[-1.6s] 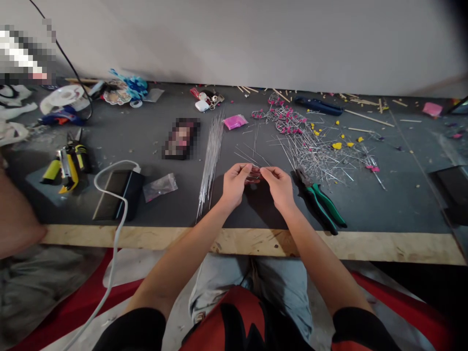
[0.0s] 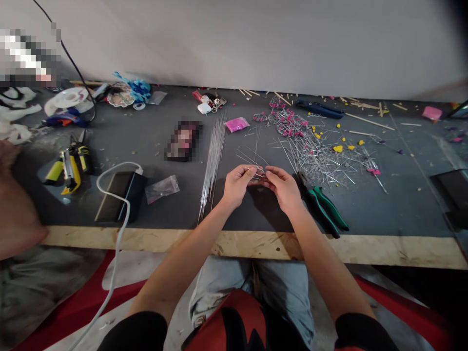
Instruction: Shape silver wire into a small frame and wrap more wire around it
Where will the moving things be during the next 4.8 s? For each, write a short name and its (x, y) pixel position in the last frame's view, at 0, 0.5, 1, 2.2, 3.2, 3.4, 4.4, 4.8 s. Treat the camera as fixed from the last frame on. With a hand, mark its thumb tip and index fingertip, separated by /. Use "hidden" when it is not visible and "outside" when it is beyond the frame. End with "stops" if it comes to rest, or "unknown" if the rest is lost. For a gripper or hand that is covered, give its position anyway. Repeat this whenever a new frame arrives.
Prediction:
left hand: (255, 168)/(257, 169) (256, 168)/(259, 169) (254, 168)/(256, 170) (253, 167)/(254, 169) (255, 172)/(255, 166) (257, 175)/(261, 172) (259, 176)/(263, 176) (262, 176)/(263, 176)

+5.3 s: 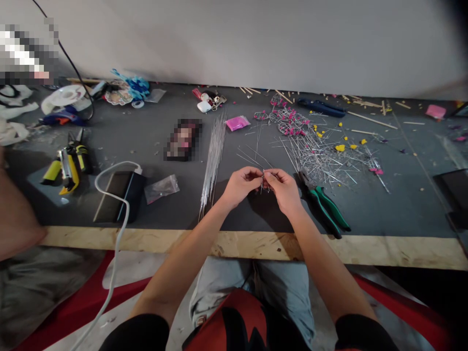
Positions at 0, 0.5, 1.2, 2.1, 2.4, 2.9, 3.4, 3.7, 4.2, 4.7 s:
left hand: (263, 180)/(263, 175) (262, 180)/(263, 170) (264, 180)/(264, 179) (263, 184)/(271, 181) (263, 186)/(271, 184) (264, 185)/(270, 184) (261, 183)/(269, 182) (262, 186)/(269, 185) (261, 188)/(265, 190) (262, 188)/(266, 190)

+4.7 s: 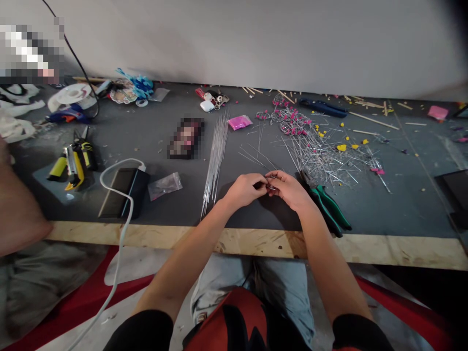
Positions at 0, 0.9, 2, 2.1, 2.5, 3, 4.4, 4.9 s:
small bent silver wire frame: (270, 187) (271, 190) (272, 192) (273, 192) (274, 192) (275, 194) (272, 180) (271, 176)
left hand: (263, 187)/(268, 188) (263, 191)/(265, 191) (263, 195)/(266, 194) (264, 195)/(267, 195) (265, 196)/(267, 195) (266, 198)/(265, 198) (266, 182)/(269, 180) (269, 178)/(270, 174)
right hand: (268, 181)/(267, 177) (270, 186)/(266, 184) (271, 189)/(267, 188) (272, 189)/(267, 188) (272, 189)/(269, 184) (272, 190)/(270, 186) (273, 177)/(271, 171) (274, 175)/(275, 170)

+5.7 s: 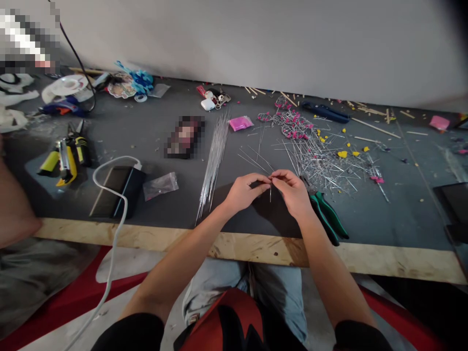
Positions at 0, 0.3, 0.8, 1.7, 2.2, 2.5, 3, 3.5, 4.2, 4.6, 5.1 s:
small bent silver wire frame: (271, 183) (271, 185) (273, 190) (273, 190) (272, 196) (274, 196) stops
left hand: (270, 186)/(271, 183) (269, 186)/(270, 183) (270, 186)/(270, 184) (273, 194)/(268, 189) (272, 198)/(270, 192) (272, 197)/(270, 193) (272, 198)/(270, 196) (271, 198)/(270, 199) (273, 197)/(270, 200) (273, 193)/(269, 198) (271, 192)/(268, 195)
right hand: (273, 180)/(273, 175) (273, 180)/(273, 175) (274, 180)/(272, 174) (274, 181)/(271, 181) (274, 183)/(273, 184) (275, 183)/(275, 187) (273, 187)/(275, 189) (272, 189)/(273, 192) (273, 192)/(274, 195) (275, 187)/(277, 189) (274, 190)/(274, 192)

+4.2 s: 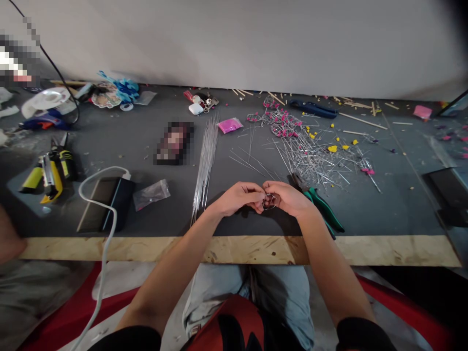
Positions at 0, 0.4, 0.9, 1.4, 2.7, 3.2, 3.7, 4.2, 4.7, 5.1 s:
small bent silver wire frame: (268, 200) (267, 198) (268, 198) (267, 199) (265, 187) (266, 182) (266, 182) (264, 180) stops
left hand: (265, 196)/(263, 200) (265, 193)/(261, 197) (262, 191)/(260, 195) (265, 194)/(263, 197) (263, 196)/(265, 183) (262, 185)/(263, 183) (262, 185)/(260, 181) (260, 183)/(259, 180) stops
right hand: (265, 191)/(266, 195) (266, 186)/(268, 188) (266, 189)/(266, 191) (266, 185)/(267, 190) (267, 179)/(267, 179) (272, 173)/(273, 173) (273, 171)/(272, 175) (272, 173)/(275, 167) (265, 177)/(265, 170) (266, 176)/(264, 175)

